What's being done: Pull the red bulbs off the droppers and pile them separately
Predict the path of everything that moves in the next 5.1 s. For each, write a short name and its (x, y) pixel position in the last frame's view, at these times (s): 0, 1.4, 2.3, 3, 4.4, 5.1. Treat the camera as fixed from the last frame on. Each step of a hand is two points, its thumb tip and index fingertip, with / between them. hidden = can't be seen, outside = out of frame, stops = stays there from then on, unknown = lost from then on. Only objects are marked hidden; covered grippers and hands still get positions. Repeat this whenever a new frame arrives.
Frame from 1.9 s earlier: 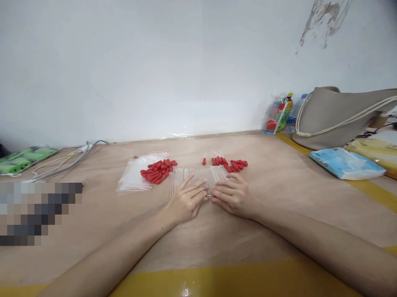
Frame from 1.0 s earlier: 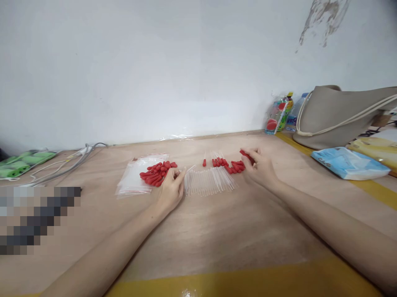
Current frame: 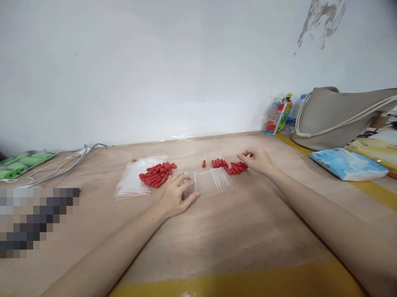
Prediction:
red rubber bulb: hidden (220, 177) (215, 197) (216, 198) (239, 160) hidden
clear dropper tube: hidden (206, 175) (206, 196) (207, 198) hidden hidden
left hand: (196, 194)/(197, 184) (194, 189)/(198, 174) (202, 196)/(205, 197) (197, 199)/(201, 199) (206, 198)/(207, 183) (205, 195)/(205, 182)
right hand: (238, 156)/(240, 160) (224, 179)/(221, 177) (212, 197)/(211, 197) (222, 199)/(216, 198) (235, 157)/(236, 161) (223, 164)/(232, 165)

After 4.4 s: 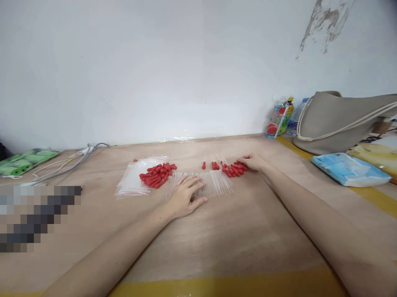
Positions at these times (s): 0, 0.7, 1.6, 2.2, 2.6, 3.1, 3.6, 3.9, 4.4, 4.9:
red rubber bulb: hidden hidden (224, 179) (219, 191) (217, 194) (219, 202) (236, 167) (250, 148) (238, 163) hidden
clear dropper tube: hidden hidden (211, 176) (209, 191) (209, 193) (211, 201) (198, 179) (198, 169) hidden hidden
left hand: (206, 199)/(207, 184) (204, 197)/(205, 184) (201, 191)/(204, 174) (206, 193)/(208, 189) (209, 195)/(209, 192) (208, 203)/(210, 201) (193, 186)/(195, 181) (195, 177)/(200, 174) (208, 196)/(206, 184) (206, 198)/(208, 182)
right hand: (235, 159)/(237, 163) (223, 166)/(232, 167) (226, 181)/(227, 178) (216, 196)/(214, 185) (215, 195)/(212, 190) (219, 203)/(213, 197) (241, 171)/(235, 165) (243, 152)/(242, 147) (235, 160)/(236, 162) (229, 160)/(233, 162)

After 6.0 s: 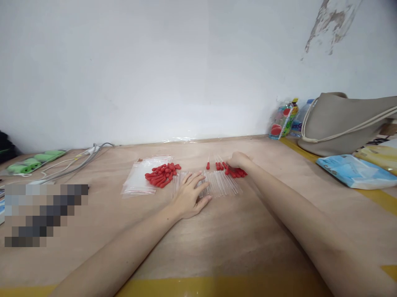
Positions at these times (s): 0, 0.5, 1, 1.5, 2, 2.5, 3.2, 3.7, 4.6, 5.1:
red rubber bulb: (231, 167) (223, 174) (226, 193) (223, 197) (226, 200) (237, 175) (249, 152) (250, 160) stops
clear dropper tube: hidden (212, 170) (214, 192) (216, 195) (216, 198) (207, 190) (203, 175) hidden hidden hidden
left hand: (209, 197)/(211, 184) (206, 189)/(208, 172) (207, 194)/(210, 189) (215, 197)/(216, 193) (211, 200)/(214, 199) (202, 193)/(205, 190) (199, 181)/(204, 180) (214, 197)/(210, 179) (210, 192)/(207, 173) (210, 192)/(208, 174)
right hand: (226, 165)/(230, 170) (220, 176)/(222, 179) (224, 194)/(222, 190) (221, 198)/(218, 194) (226, 200)/(219, 196) (239, 191)/(228, 188) (250, 154)/(250, 152) (243, 160)/(245, 162) (247, 153)/(247, 156) (225, 165)/(230, 168)

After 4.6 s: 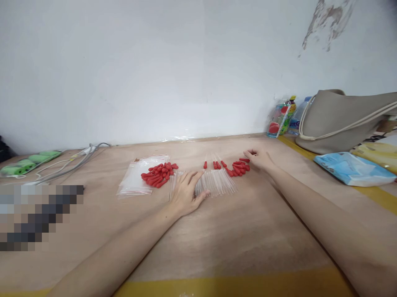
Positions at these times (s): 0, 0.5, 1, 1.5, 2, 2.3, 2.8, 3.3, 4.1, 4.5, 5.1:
red rubber bulb: (224, 165) (224, 164) (223, 164) (221, 190) (221, 196) (223, 198) (236, 180) (236, 159) hidden hidden hidden
clear dropper tube: (218, 158) (219, 158) (212, 161) (212, 189) (215, 195) (215, 197) (208, 187) (205, 175) hidden hidden hidden
red rubber bulb: (218, 165) (218, 165) (218, 165) (218, 165) (218, 165) (218, 165) (218, 165) (218, 165) (218, 165) (218, 166) (223, 153)
clear dropper tube: hidden hidden hidden (215, 157) (215, 157) (215, 157) (215, 157) (215, 157) (215, 157) (215, 151) (214, 143)
left hand: (207, 191)/(204, 172) (208, 191)/(205, 173) (206, 188)/(203, 168) (210, 192)/(214, 188) (211, 197)/(214, 194) (210, 199)/(214, 197) (200, 190)/(203, 186) (201, 178)/(207, 178) (206, 199)/(209, 185) (208, 199)/(210, 181) (209, 197)/(211, 184)
right hand: (245, 152)/(244, 155) (223, 164)/(228, 167) (222, 163)/(222, 158) (219, 192)/(214, 186) (222, 198)/(217, 195) (224, 199)/(217, 196) (236, 181)/(231, 176) (237, 162)/(237, 158) (230, 159)/(231, 162) (218, 166)/(221, 166) (220, 150)/(220, 153)

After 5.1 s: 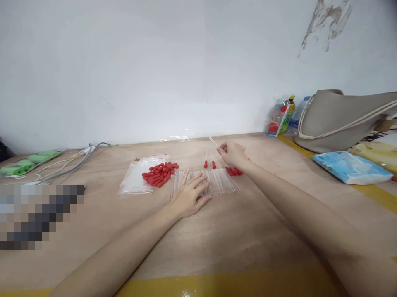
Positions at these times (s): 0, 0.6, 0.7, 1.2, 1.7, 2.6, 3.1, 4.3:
red rubber bulb: (224, 153) (224, 189) (223, 191) (223, 196) (225, 200) (245, 156) (242, 151) hidden
clear dropper tube: (214, 142) (215, 189) (215, 191) (215, 195) (216, 198) (199, 173) hidden hidden
left hand: (210, 196)/(212, 183) (210, 192)/(213, 188) (210, 193)/(214, 189) (210, 198)/(213, 196) (208, 201)/(213, 200) (195, 179)/(201, 173) (212, 189)/(212, 179) (209, 187)/(210, 183)
right hand: (220, 150)/(220, 152) (223, 190)/(218, 186) (221, 193)/(216, 185) (223, 198)/(217, 193) (226, 201)/(218, 195) (246, 161)/(239, 153) (242, 150)/(246, 149) (213, 163)/(217, 164)

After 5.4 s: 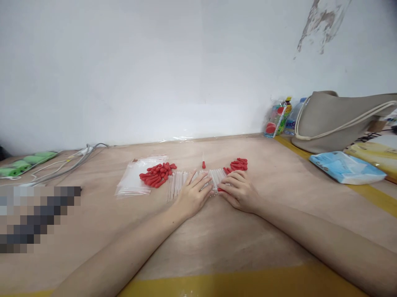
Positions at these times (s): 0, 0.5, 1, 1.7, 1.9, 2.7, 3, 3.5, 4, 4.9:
red rubber bulb: (221, 189) (221, 194) (223, 197) (234, 179) (241, 161) (240, 160) hidden hidden hidden hidden
clear dropper tube: (213, 190) (214, 193) (215, 195) (205, 182) (201, 175) hidden hidden hidden hidden hidden
dropper with red bulb: (203, 164) (203, 164) (203, 164) (203, 164) (203, 164) (203, 164) (203, 164) (203, 164) (204, 164) (215, 196)
left hand: (212, 192)/(215, 188) (213, 196)/(214, 195) (211, 198)/(215, 196) (198, 187)/(203, 182) (195, 184)/(204, 174) (218, 192)/(217, 182) (206, 190)/(206, 184) (207, 194)/(205, 185) (211, 197)/(205, 183) (213, 198)/(215, 193)
right hand: (221, 193)/(218, 189) (220, 196)/(217, 194) (224, 199)/(219, 195) (234, 179)/(231, 174) (241, 163)/(237, 160) (240, 158)/(243, 159) (244, 153)/(248, 159) (210, 160)/(214, 162) (204, 163)/(206, 162) (221, 197)/(216, 194)

